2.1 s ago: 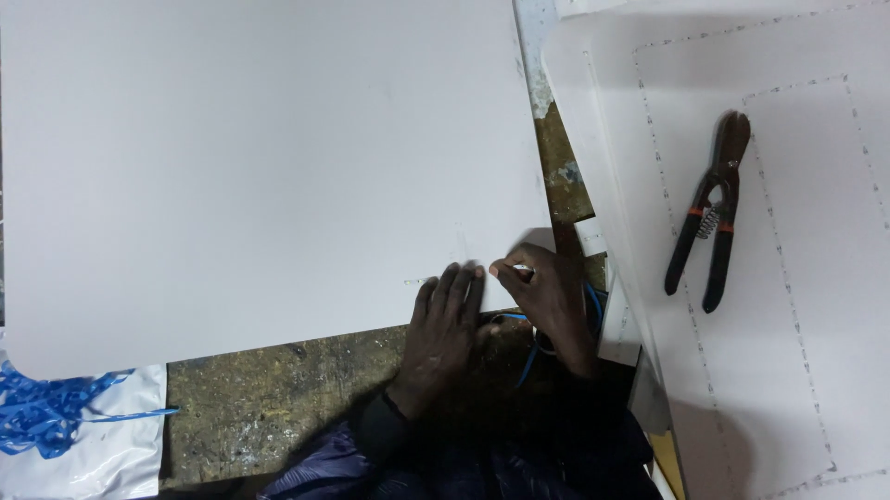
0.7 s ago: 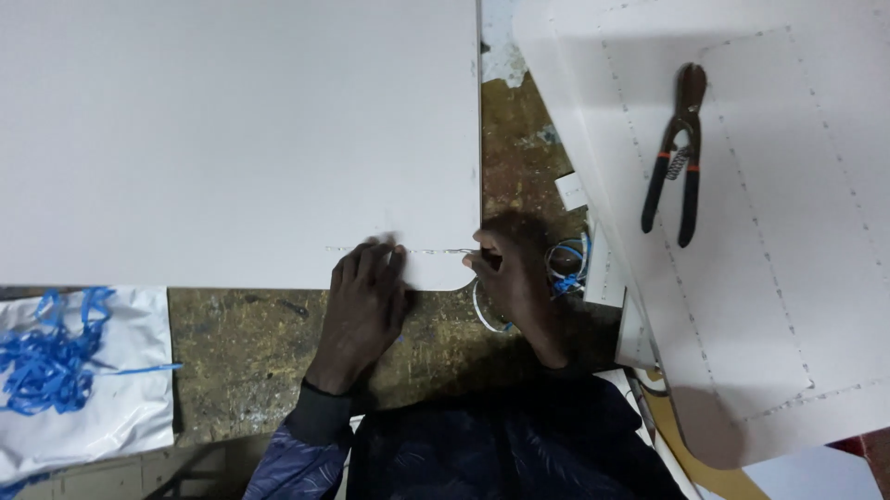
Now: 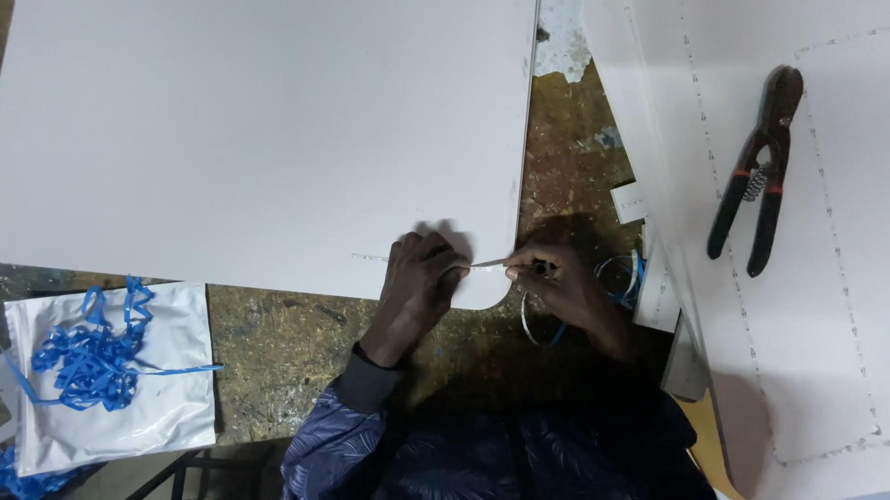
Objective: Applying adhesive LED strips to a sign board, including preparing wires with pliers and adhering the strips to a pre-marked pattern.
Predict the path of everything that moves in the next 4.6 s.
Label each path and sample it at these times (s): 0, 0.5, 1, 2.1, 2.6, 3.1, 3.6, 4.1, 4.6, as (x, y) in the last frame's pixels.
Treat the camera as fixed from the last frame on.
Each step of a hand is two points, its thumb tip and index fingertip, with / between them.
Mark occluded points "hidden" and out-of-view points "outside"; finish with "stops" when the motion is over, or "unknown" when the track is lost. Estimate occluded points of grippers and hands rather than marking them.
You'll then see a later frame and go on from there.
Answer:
LED strip with blue backing: (498, 262) (502, 252) (490, 233) (502, 249) (483, 234) (479, 236) (482, 233) (475, 232) (474, 233)
left hand: (465, 272)/(467, 271) (464, 271)/(470, 271) (465, 274)/(470, 275) (461, 265)/(466, 267) (460, 274)/(466, 274) (456, 265)/(468, 264) (449, 260)/(452, 260) (457, 257)/(454, 255) (458, 260)/(464, 262)
right hand: (507, 270)/(504, 262) (497, 256)/(494, 248) (481, 245)/(483, 234) (486, 262)/(490, 255) (466, 244)/(469, 230) (467, 246)/(470, 234) stops

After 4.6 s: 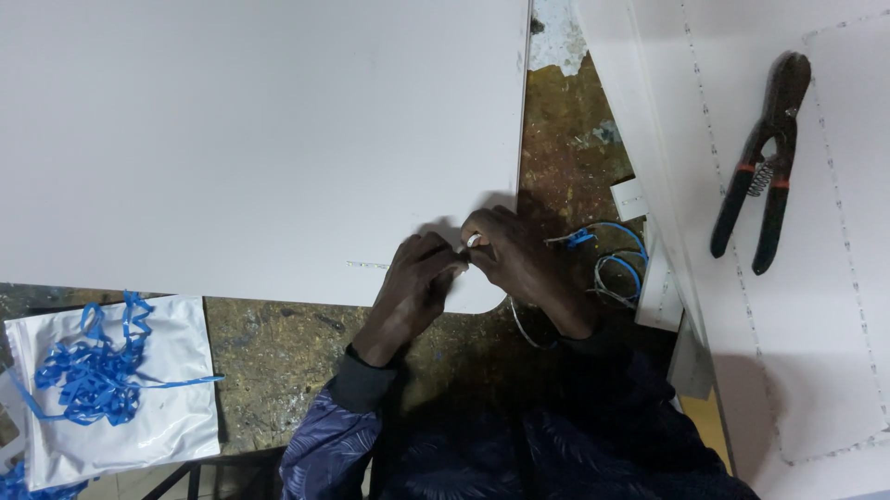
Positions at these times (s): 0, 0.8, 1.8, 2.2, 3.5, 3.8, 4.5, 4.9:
large white sign board: (260, 119) (260, 119) (260, 119) (260, 119) (258, 103) (249, 124) (256, 142) (237, 143)
LED strip with blue backing: (474, 240) (479, 241) (482, 236) (493, 229) (497, 244) (456, 268) stops
left hand: (459, 271)/(465, 272) (461, 270)/(468, 275) (463, 273)/(465, 267) (469, 267)/(467, 265) (473, 261)/(466, 249) (311, 286)/(265, 278) (279, 309)/(212, 317) (303, 301)/(216, 311)
right hand: (468, 260)/(464, 241) (470, 255)/(464, 240) (474, 256)/(467, 225) (502, 240)/(496, 219) (491, 209)/(510, 169) (475, 223)/(496, 179) (445, 197)/(458, 153) (442, 248)/(464, 205)

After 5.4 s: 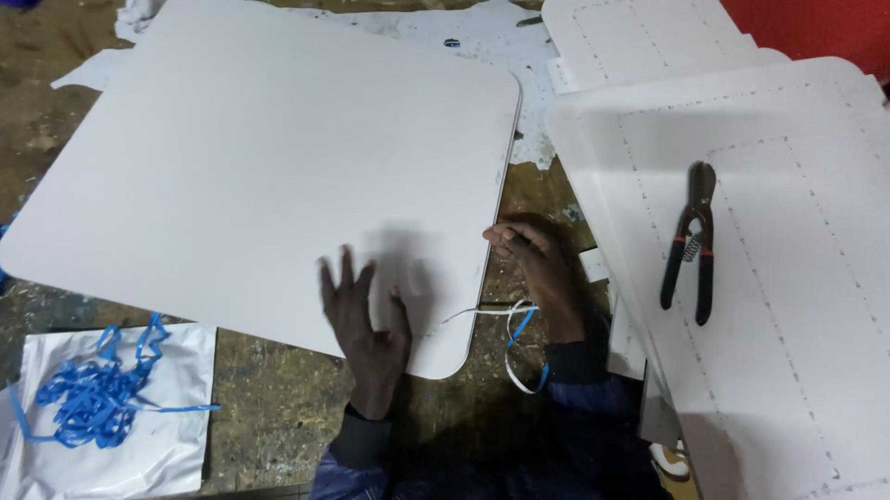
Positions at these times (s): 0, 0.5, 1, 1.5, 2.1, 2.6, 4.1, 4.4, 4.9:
large white sign board: (285, 167) (283, 184) (279, 160) (253, 207) (262, 229) (269, 236) (370, 180) stops
LED strip with blue backing: (501, 311) (501, 311) (501, 311) (501, 311) (501, 311) (501, 311) (297, 421) (290, 398) (343, 331)
left hand: (396, 290)/(373, 264) (486, 198)/(481, 163) (504, 182)/(482, 137) (490, 252)/(489, 209) (463, 325)/(453, 289) (445, 358)/(442, 326) (269, 307)/(273, 293) (232, 302)/(240, 273) (239, 282)/(243, 277)
right hand: (504, 235)/(492, 230) (478, 150)/(490, 130) (474, 107)/(493, 86) (488, 167)/(508, 153) (480, 213)/(497, 186) (484, 252)/(497, 222) (322, 338)/(307, 320) (246, 364)/(246, 312) (308, 333)/(309, 308)

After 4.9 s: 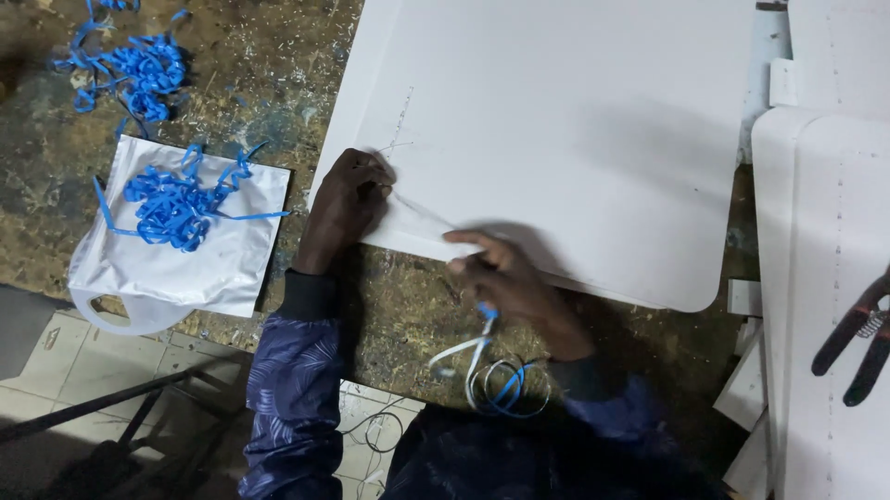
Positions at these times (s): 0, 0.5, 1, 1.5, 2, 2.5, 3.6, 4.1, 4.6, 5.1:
LED strip with blue backing: (466, 271) (516, 183) (510, 188) (506, 208) (515, 205) (513, 203) (511, 204) (511, 206) (510, 206) (522, 211)
right hand: (455, 266)/(451, 239) (583, 203)/(592, 178) (408, 195)/(413, 199) (414, 195)/(407, 192) (426, 193)/(421, 190) (426, 192)/(419, 191) (423, 191)/(414, 194) (425, 190)/(418, 189) (429, 189)/(423, 193) (440, 202)/(426, 198)

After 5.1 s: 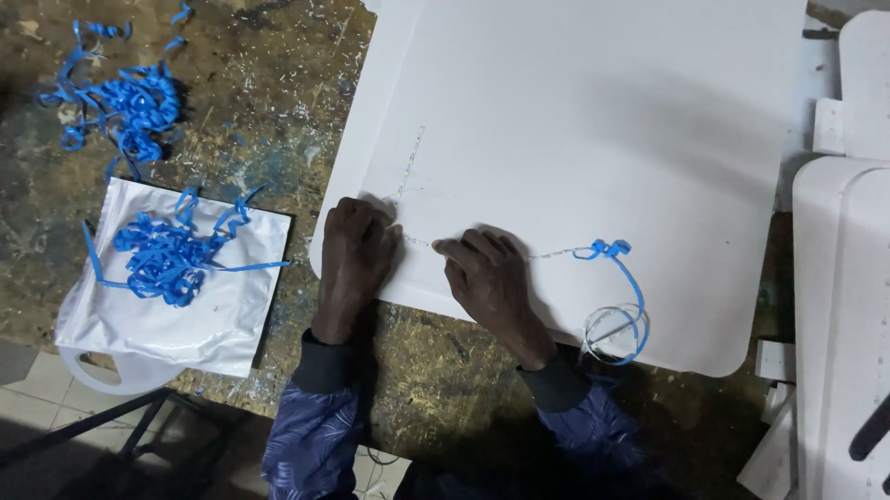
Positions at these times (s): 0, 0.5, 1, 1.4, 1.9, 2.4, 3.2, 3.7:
LED strip with blue backing: (537, 257) (551, 261) (555, 266) (500, 250) (500, 264) (498, 264) (508, 267) (516, 270)
left hand: (397, 227)/(385, 228) (427, 256)/(421, 238) (427, 259)/(419, 237) (423, 255)/(419, 235) (424, 253)/(420, 235) (424, 253)/(419, 235) (513, 296)/(509, 272) (514, 301)/(506, 261)
right hand: (450, 256)/(435, 252) (457, 256)/(446, 250) (478, 252)/(466, 244) (516, 253)/(506, 249) (522, 274)/(505, 270) (524, 273)/(504, 271) (519, 278)/(504, 274) (530, 273)/(526, 275)

